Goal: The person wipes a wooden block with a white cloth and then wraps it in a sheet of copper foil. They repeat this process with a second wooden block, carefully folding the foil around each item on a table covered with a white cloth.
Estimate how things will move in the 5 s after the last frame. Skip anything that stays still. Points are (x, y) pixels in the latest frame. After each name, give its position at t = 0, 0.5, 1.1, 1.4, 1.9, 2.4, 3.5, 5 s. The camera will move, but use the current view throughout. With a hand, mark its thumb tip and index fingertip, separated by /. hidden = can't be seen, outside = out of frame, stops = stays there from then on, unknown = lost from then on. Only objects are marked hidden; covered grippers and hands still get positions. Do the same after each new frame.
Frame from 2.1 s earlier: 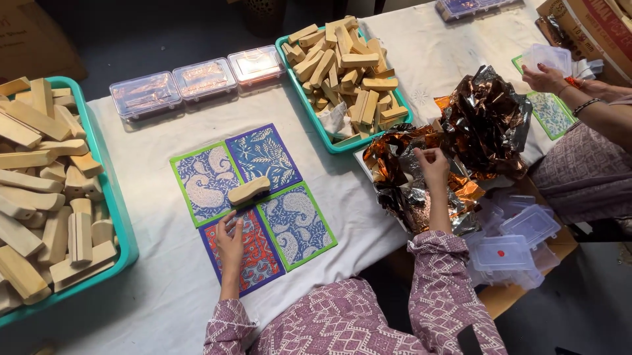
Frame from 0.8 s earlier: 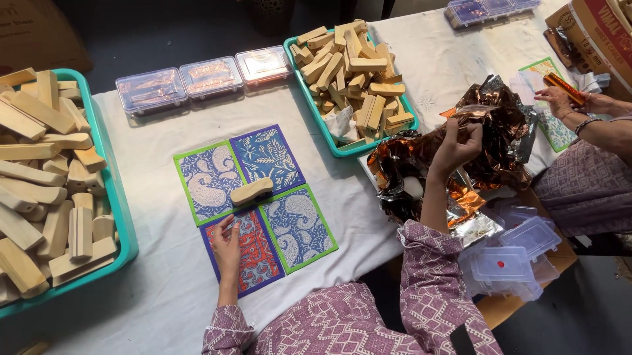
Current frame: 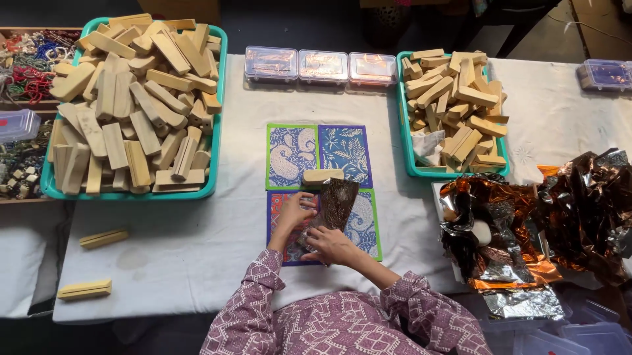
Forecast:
pale wooden block: (322, 177) (322, 177) (322, 177) (323, 176) (326, 175) (358, 149) (320, 195) (314, 197)
copper and silver foil sheet: (334, 205) (402, 198) (358, 181) (321, 177) (292, 172) (309, 168) (317, 165) (312, 167)
left hand: (315, 209)/(309, 194) (340, 222)/(337, 208) (347, 211)/(341, 190) (304, 184)/(293, 172) (275, 193)/(257, 186) (305, 195)/(299, 181) (305, 203)/(307, 183) (311, 210)/(307, 205)
right hand: (305, 256)/(312, 242) (364, 204)/(375, 186) (342, 190)/(350, 167) (341, 169)/(344, 153) (328, 181)/(324, 160) (356, 159)/(371, 148) (325, 203)/(323, 186) (321, 220)/(321, 180)

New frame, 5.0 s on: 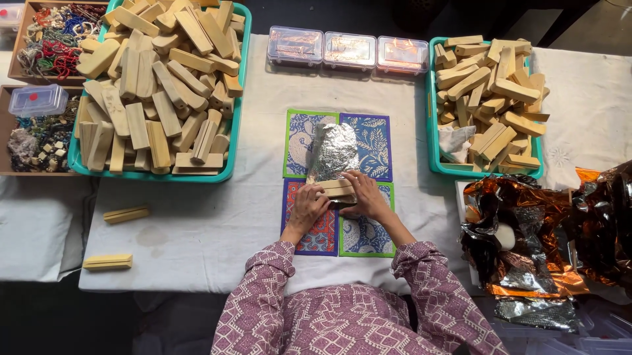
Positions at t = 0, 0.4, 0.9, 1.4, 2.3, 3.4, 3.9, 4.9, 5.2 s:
left hand: (330, 202)/(326, 197) (328, 207)/(330, 186) (322, 193)/(323, 179) (321, 175)/(321, 174) (331, 192)/(333, 175) (323, 183)/(325, 163) (312, 155)/(295, 147) (323, 164)/(315, 162) (319, 163)/(313, 156)
right hand: (340, 213)/(342, 173) (347, 199)/(347, 180) (347, 194)/(346, 177) (348, 177)/(345, 174) (345, 172)/(346, 175) (342, 183)/(337, 161) (344, 185)/(338, 163) (343, 167)/(372, 131) (345, 169)/(351, 167)

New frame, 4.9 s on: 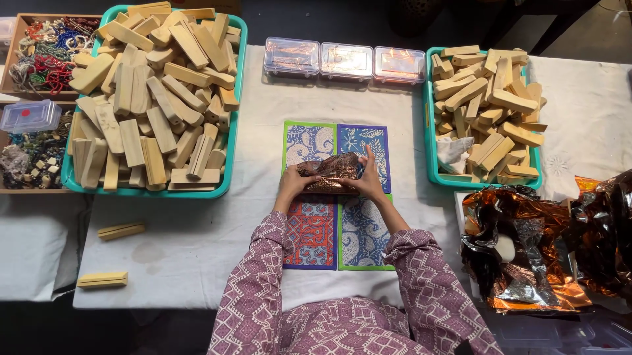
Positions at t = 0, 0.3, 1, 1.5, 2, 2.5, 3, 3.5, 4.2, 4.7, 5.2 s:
left hand: (319, 177)/(312, 175) (316, 176)/(310, 169) (311, 184)/(296, 157) (322, 185)/(330, 179) (324, 184)/(330, 178) (325, 182)/(329, 175) (327, 190)/(330, 176) (327, 188)/(330, 176) (326, 190)/(328, 177) stops
right hand: (340, 180)/(368, 143) (342, 181)/(348, 179) (344, 181)/(339, 175) (345, 184)/(340, 177) (342, 189)/(339, 182) (348, 180)/(342, 173) (350, 182)/(345, 175) (350, 177)/(359, 159) (342, 187)/(339, 180) stops

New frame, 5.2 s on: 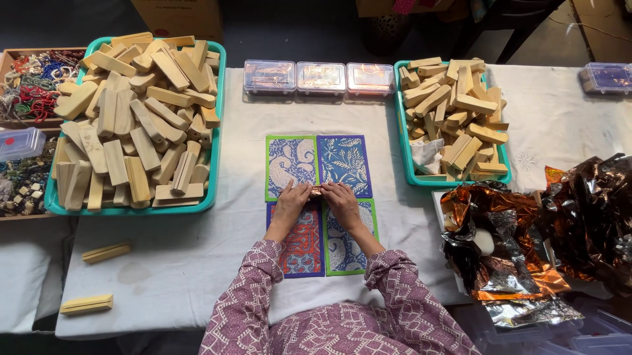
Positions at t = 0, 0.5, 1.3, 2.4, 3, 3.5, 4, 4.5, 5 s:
copper and silver foil sheet: (316, 191) (324, 191) (318, 191) (322, 193) (327, 195) (291, 168) (243, 155) (241, 149) (240, 155)
left hand: (307, 198)/(310, 184) (306, 197)/(310, 184) (307, 197)/(310, 184) (318, 189)/(317, 185) (321, 194)/(320, 189) (283, 169)/(279, 167) (237, 155)/(232, 155) (235, 158)/(234, 147) (284, 171)/(278, 158)
right hand: (324, 196)/(322, 189) (345, 177)/(356, 170) (329, 196)/(326, 187) (333, 162)/(339, 156) (350, 150)/(356, 146) (330, 189)/(341, 171) stops

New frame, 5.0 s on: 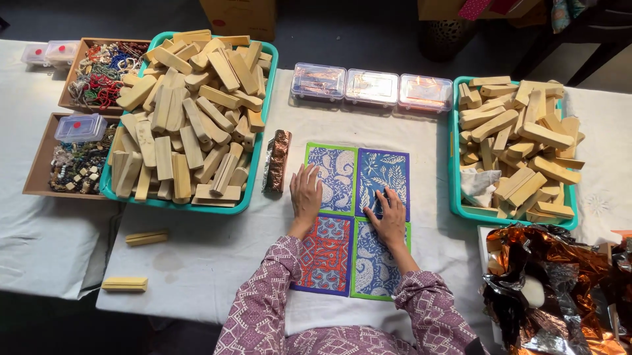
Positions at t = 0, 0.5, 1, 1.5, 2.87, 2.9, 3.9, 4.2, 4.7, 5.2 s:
pale wooden block: hidden hidden hidden hidden (365, 197) (365, 197) (352, 193) (351, 197) (360, 206) (356, 193)
pale wooden block: (547, 136) (547, 136) (547, 136) (547, 136) (548, 122) (547, 123) (379, 197) stops
small white wiping cloth: (478, 185) (478, 185) (478, 185) (478, 185) (478, 185) (478, 185) (485, 173) (482, 163) (376, 185) (364, 192)
left hand: (321, 182)/(317, 168) (372, 232)/(361, 200) (370, 230)/(360, 198) (372, 230)/(361, 198) (351, 214)/(355, 195) (351, 215)/(355, 195) (346, 208)/(341, 194) (343, 208)/(340, 197) (365, 213)/(362, 198) (358, 216)/(342, 197)
right hand: (365, 209)/(379, 190) (411, 189)/(418, 177) (526, 192)/(544, 187) (502, 151)/(513, 125) (521, 146)/(525, 134) (519, 146)/(522, 137) (482, 168)/(505, 171) (480, 164)/(486, 164) (377, 187)/(386, 182) (363, 196)/(359, 190)

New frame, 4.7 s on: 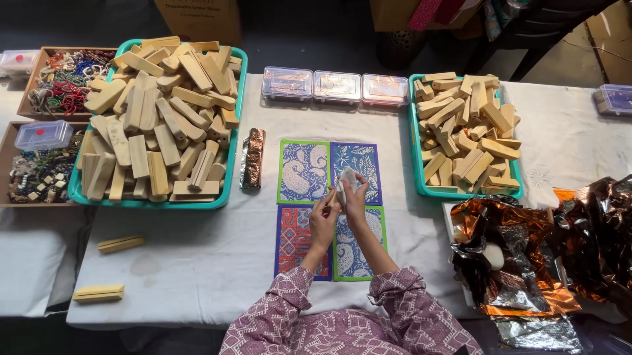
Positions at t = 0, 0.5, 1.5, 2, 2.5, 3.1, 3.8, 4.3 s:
pale wooden block: (332, 198) (327, 187) (338, 201) (341, 200) (339, 201) (333, 190) (350, 195) (324, 196)
small white wiping cloth: (347, 181) (335, 188) (342, 186) (344, 185) (342, 186) (341, 183) (360, 173) (343, 189)
left hand: (337, 204)/(333, 191) (331, 208)/(315, 191) (352, 218)/(334, 189) unknown
right hand: (347, 179)/(354, 175) (334, 188)/(331, 184) (342, 185)/(339, 183) (344, 184)/(340, 181) (341, 183)/(337, 181) (342, 186)/(336, 183) (356, 173)/(351, 170) (340, 189)/(335, 194)

